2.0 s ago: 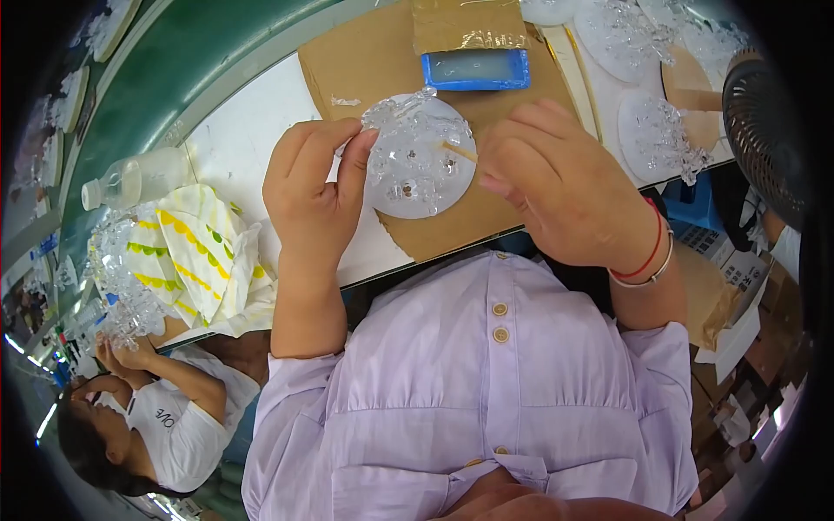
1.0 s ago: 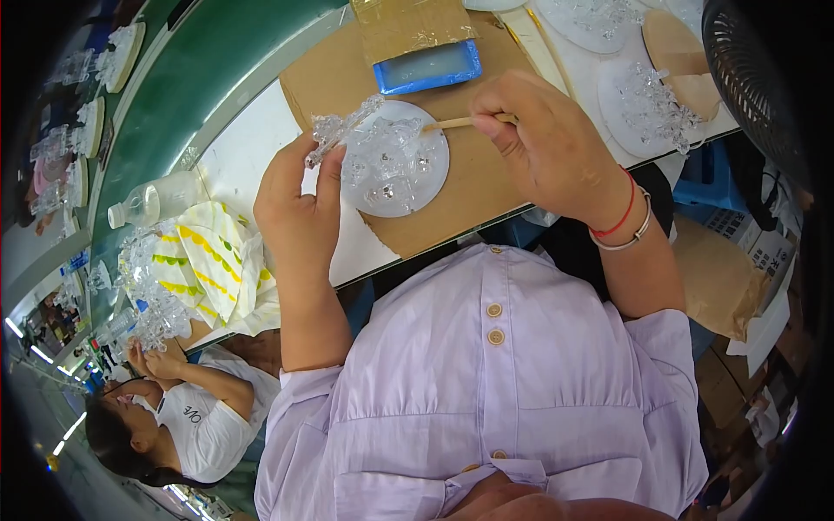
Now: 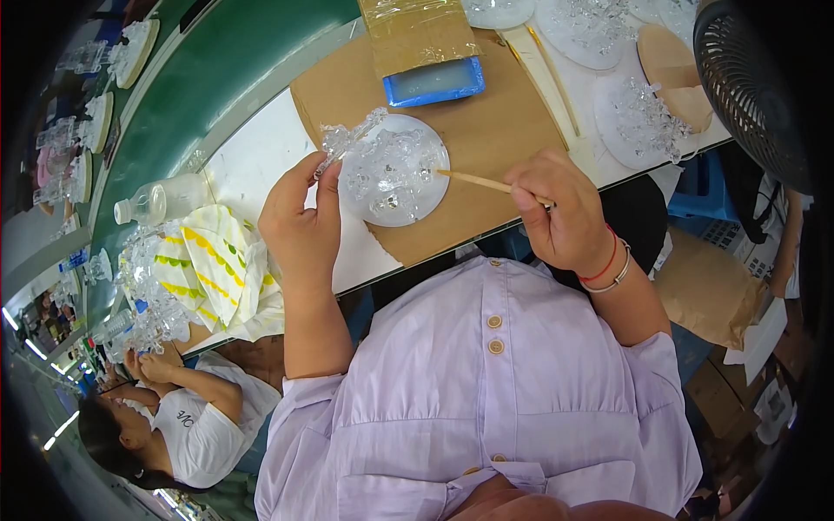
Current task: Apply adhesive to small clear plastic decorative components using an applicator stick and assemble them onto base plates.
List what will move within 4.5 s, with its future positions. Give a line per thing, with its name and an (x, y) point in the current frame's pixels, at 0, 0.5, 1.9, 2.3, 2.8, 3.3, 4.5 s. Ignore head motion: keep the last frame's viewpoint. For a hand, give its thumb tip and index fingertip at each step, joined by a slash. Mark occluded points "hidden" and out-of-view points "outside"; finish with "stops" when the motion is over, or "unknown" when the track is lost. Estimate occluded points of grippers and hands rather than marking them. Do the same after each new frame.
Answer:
wooden glue brush: (493, 185) (484, 183) (491, 194) (477, 170) (480, 182) (481, 174) (458, 221)
clear plastic ornament on white base: (388, 167) (384, 168) (385, 175) (381, 176) (380, 180) (380, 180) (373, 184)
left hand: (334, 166)/(321, 157) (331, 179)/(318, 174) (338, 178)/(336, 139) (330, 190)/(316, 163) (337, 207)/(311, 184) (343, 210)/(318, 186) (349, 222)/(324, 207)
right hand: (516, 186)/(520, 181) (506, 189)/(508, 184) (517, 200)/(518, 198) (502, 174)/(504, 169) (502, 191)/(507, 187) (501, 181)/(506, 182) (479, 228)/(482, 226)

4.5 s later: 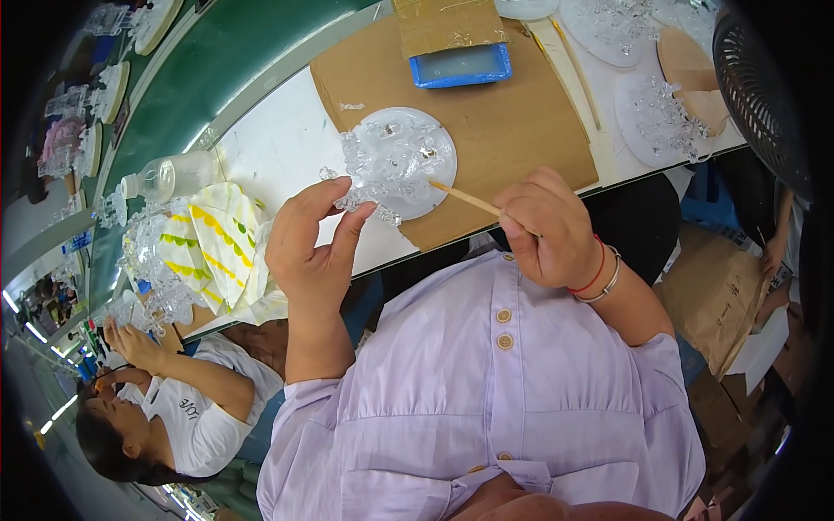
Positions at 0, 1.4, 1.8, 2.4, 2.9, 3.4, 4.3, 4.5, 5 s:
wooden glue brush: (482, 204) (535, 71) (500, 178) (489, 165) (495, 167) (519, 145) (523, 160) (508, 183) (543, 190)
clear plastic ornament on white base: (395, 164) (378, 146) (381, 148) (384, 148) (394, 148) (398, 155) (412, 156) (412, 153) (406, 157)
left hand: (368, 202)/(343, 185) (362, 185)/(338, 164) (366, 188)/(343, 168) (369, 188)/(348, 165) (370, 193)/(348, 167) (379, 197)/(366, 187) (393, 201)/(377, 193) (399, 201)/(379, 192) (197, 59)/(155, 83)
right hand: (503, 213)/(507, 210) (572, 75)/(574, 71) (526, 185)/(534, 181) (511, 169)/(514, 164) (519, 169)/(519, 166) (550, 139)/(554, 137) (549, 152)/(554, 155) (534, 173)/(539, 177) (593, 188)/(583, 192)

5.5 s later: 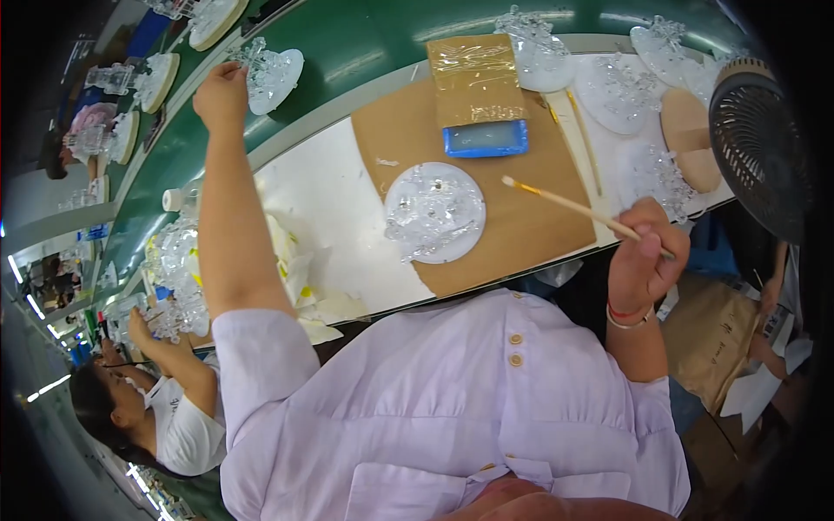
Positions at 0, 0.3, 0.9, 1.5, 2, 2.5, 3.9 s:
wooden glue brush: (584, 211) (563, 156) (549, 146) (580, 213) (534, 234) hidden (517, 266)
clear plastic ornament on white base: (270, 78) (333, 126) (341, 174) stops
left hand: (243, 68)/(234, 67) (289, 130)/(282, 121) (415, 260)/(400, 228) (433, 258)/(422, 242) (419, 242)/(420, 216) (419, 245)/(415, 221) (423, 256)/(424, 244)
right hand: (644, 236)/(641, 223) (595, 152)/(597, 151) (576, 143)/(582, 144) (630, 227)/(629, 219) (561, 237)/(564, 236) unknown

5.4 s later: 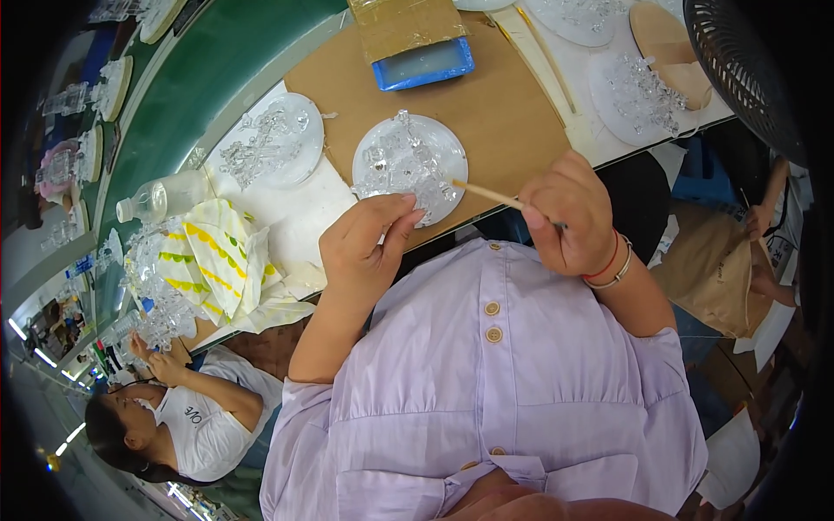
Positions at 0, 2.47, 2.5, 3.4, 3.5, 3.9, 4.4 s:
wooden glue brush: (503, 199) (519, 172) (515, 164) (642, 121) (626, 106) (525, 96) (556, 83)
clear plastic ornament on white base: (409, 167) (450, 169) (451, 168) (305, 98) (248, 23) outside outside
left hand: (415, 211)/(407, 204) (439, 207)/(438, 194) (439, 208)/(439, 194) (167, 120)/(148, 98) (143, 40)/(131, 33) outside (333, 136)/(323, 94)
right hand: (530, 197)/(535, 199) (539, 168)/(545, 172) (537, 160)/(543, 163) (727, 203)/(710, 175) (719, 213)/(707, 182) (587, 196)/(579, 164) (593, 178)/(598, 153)

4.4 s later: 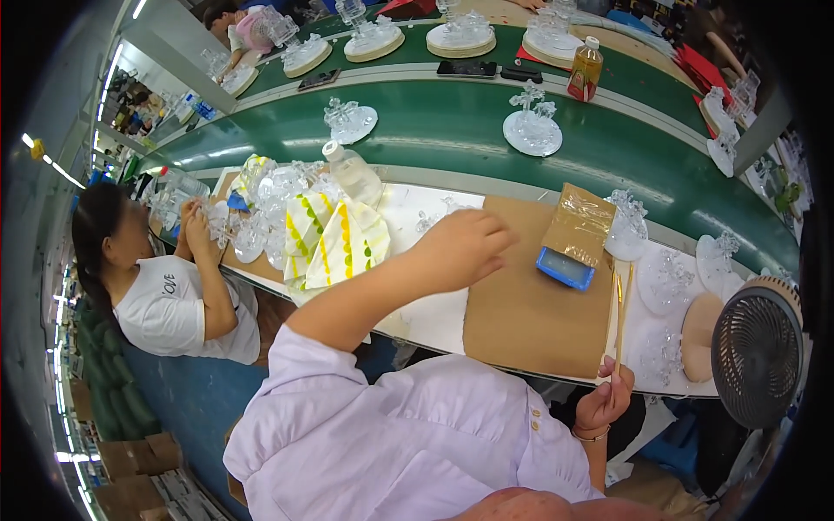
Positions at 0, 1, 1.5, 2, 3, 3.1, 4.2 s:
wooden glue brush: (619, 326) (563, 411) (591, 408) (597, 349) (586, 408) (579, 435) (602, 449)
clear plastic ornament on white base: (440, 214) (440, 214) (458, 219) (511, 115) (553, 151) stops
clear plastic ornament on white base: (351, 121) (351, 121) (351, 121) (351, 121) (484, 225) (485, 296) (500, 353)
left hand: (498, 266)/(515, 241) (445, 309)/(442, 287) (445, 218)/(442, 200) (505, 110)/(503, 97) (484, 167)/(486, 162) (491, 231)/(490, 224) (520, 302)/(507, 284)
right hand: (601, 387)/(614, 374) (536, 471)/(546, 462) (566, 472)/(581, 461) (587, 416)/(599, 403) (569, 468)/(586, 456) (559, 489)/(578, 477) (592, 487)/(608, 472)

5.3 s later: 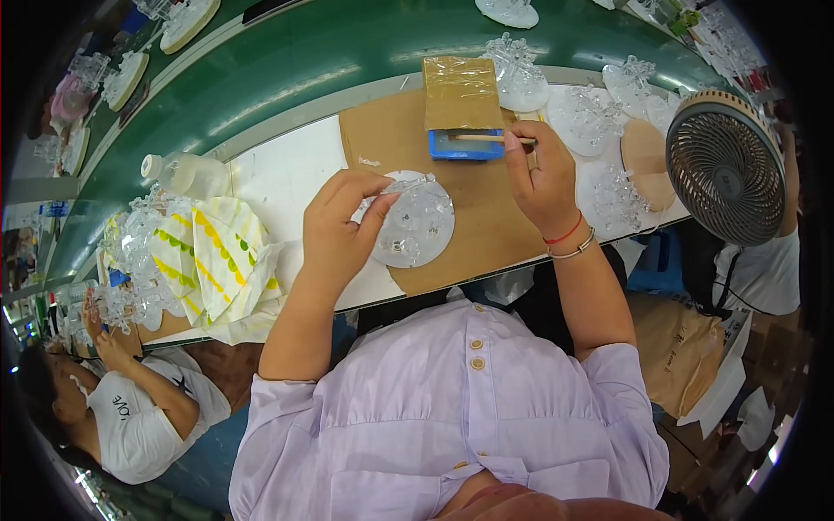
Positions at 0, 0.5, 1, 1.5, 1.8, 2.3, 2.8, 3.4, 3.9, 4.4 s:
wooden glue brush: (490, 138) (497, 133) (522, 145) (536, 235) (493, 265) (458, 248) (463, 225) (431, 235) (407, 235) (404, 231)
left hand: (391, 196)/(385, 184) (391, 200)/(381, 190) (388, 208)/(375, 186) (382, 216)/(370, 199) (377, 218)/(366, 200) (375, 225)/(360, 207) (378, 224)/(367, 211) stops
right hand: (508, 137)/(510, 131) (509, 124)/(518, 124) (557, 138)/(555, 142) (600, 261)/(598, 250) (522, 289)/(529, 276) (476, 280)/(483, 271) (489, 220)/(491, 216) (450, 238)/(455, 237) (415, 272)/(434, 267) (418, 252)/(427, 249)

